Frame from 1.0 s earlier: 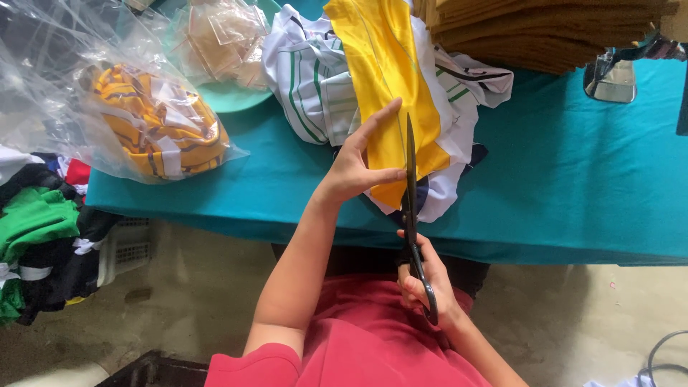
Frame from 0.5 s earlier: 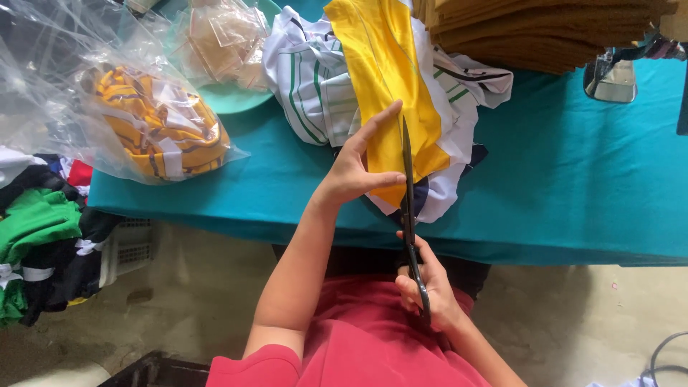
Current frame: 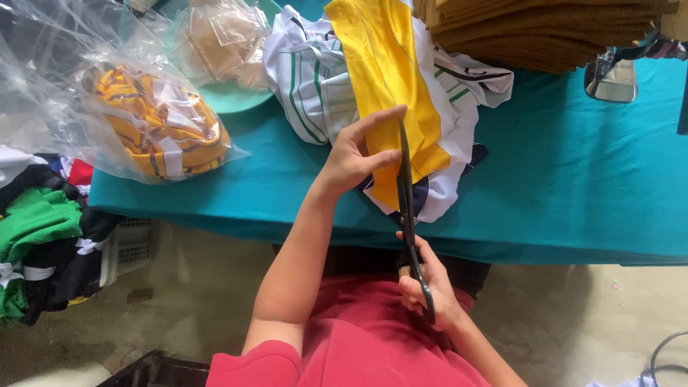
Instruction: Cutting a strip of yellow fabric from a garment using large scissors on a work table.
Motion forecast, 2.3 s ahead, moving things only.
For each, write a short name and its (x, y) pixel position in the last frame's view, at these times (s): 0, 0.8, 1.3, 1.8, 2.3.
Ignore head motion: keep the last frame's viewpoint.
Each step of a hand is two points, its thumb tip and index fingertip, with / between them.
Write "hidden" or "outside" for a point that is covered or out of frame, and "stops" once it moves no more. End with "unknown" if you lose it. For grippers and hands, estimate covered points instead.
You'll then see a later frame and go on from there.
left hand: (401, 152)/(403, 112) (405, 172)/(403, 104) (401, 158)/(403, 107) (400, 160)/(396, 106) (404, 172)/(399, 106)

